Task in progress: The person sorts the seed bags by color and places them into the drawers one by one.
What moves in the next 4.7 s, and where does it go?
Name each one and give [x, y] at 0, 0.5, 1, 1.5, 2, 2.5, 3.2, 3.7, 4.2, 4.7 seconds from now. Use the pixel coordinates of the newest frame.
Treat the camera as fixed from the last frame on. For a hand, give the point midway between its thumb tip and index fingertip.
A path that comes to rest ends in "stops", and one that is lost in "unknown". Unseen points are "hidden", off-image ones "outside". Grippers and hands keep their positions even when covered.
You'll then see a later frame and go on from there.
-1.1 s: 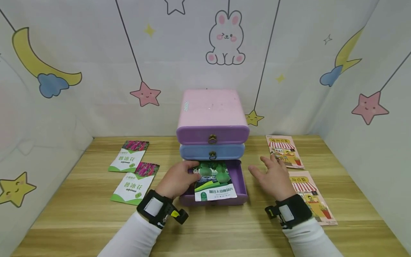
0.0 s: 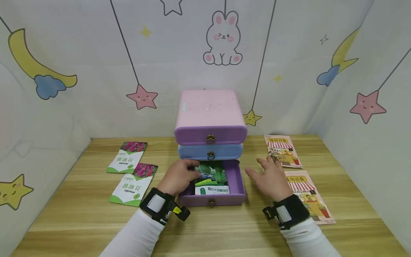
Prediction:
left hand: [197, 168] [197, 167] [196, 166] [190, 162] [178, 157] [178, 146] [183, 143] stops

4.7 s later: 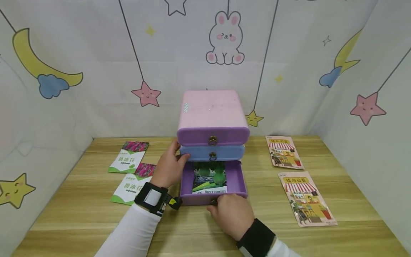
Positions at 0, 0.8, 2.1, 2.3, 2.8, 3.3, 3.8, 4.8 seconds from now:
purple drawer: [213, 196] [213, 193] [213, 178] [213, 176] [213, 173] [212, 171] stops
right hand: [211, 208] [211, 204] [210, 192] [209, 191] [209, 187] [208, 182] [207, 179] [208, 176]

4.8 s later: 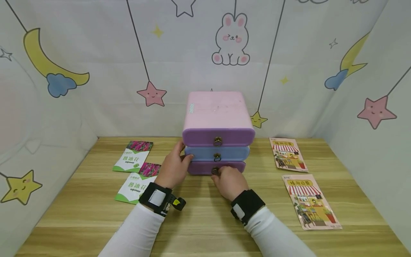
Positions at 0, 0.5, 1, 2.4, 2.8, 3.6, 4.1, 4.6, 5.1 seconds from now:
left hand: [188, 145] [185, 145] [173, 149] [186, 131] stops
right hand: [211, 177] [216, 175] [230, 172] [215, 162] [212, 161] [211, 161] [212, 162] stops

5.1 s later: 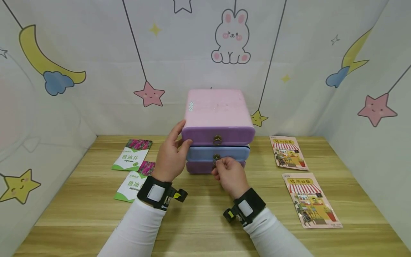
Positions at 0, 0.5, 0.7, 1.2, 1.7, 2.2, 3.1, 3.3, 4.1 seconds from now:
blue drawer: [218, 154] [218, 156] [218, 156] [218, 157] [218, 159] [218, 161] [219, 166] stops
right hand: [213, 163] [214, 165] [214, 166] [215, 167] [216, 171] [216, 177] [217, 187] [217, 189] [215, 194]

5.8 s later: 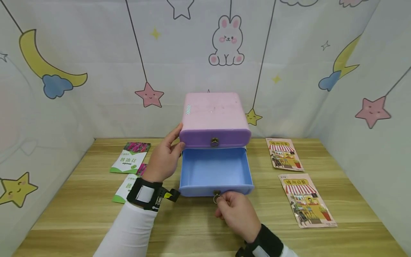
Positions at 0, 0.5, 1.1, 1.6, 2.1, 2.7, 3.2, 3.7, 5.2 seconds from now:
blue drawer: [216, 173] [217, 173] [222, 180] stops
pink seed bag with striped awning: [307, 200] [307, 200] [307, 200] [307, 200] [307, 200] [307, 200] [313, 205] [308, 204] [288, 184]
left hand: [181, 133] [180, 133] [181, 136] [178, 138] [172, 146] [162, 149] [160, 151] unknown
right hand: [213, 202] [213, 203] [216, 206] [232, 211] [269, 170] [290, 177] [293, 184] [300, 179] [267, 149]

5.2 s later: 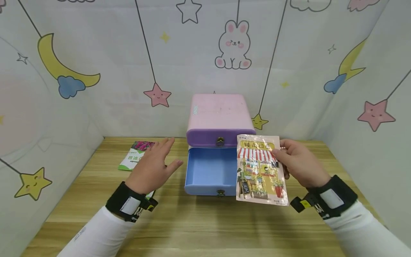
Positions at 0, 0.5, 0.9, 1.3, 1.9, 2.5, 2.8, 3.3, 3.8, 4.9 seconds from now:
pink seed bag with striped awning: [261, 170] [242, 169] [239, 161] [235, 163] [230, 169] [228, 171] [225, 172] [225, 173] [224, 174] [225, 170]
left hand: [176, 149] [185, 149] [195, 151] [203, 153] [207, 159] [205, 159] [203, 159] [203, 161] [203, 161] [204, 158]
right hand: [267, 148] [249, 149] [241, 150] [236, 149] [233, 152] [234, 152] [243, 149] [259, 144] [264, 144] [264, 147]

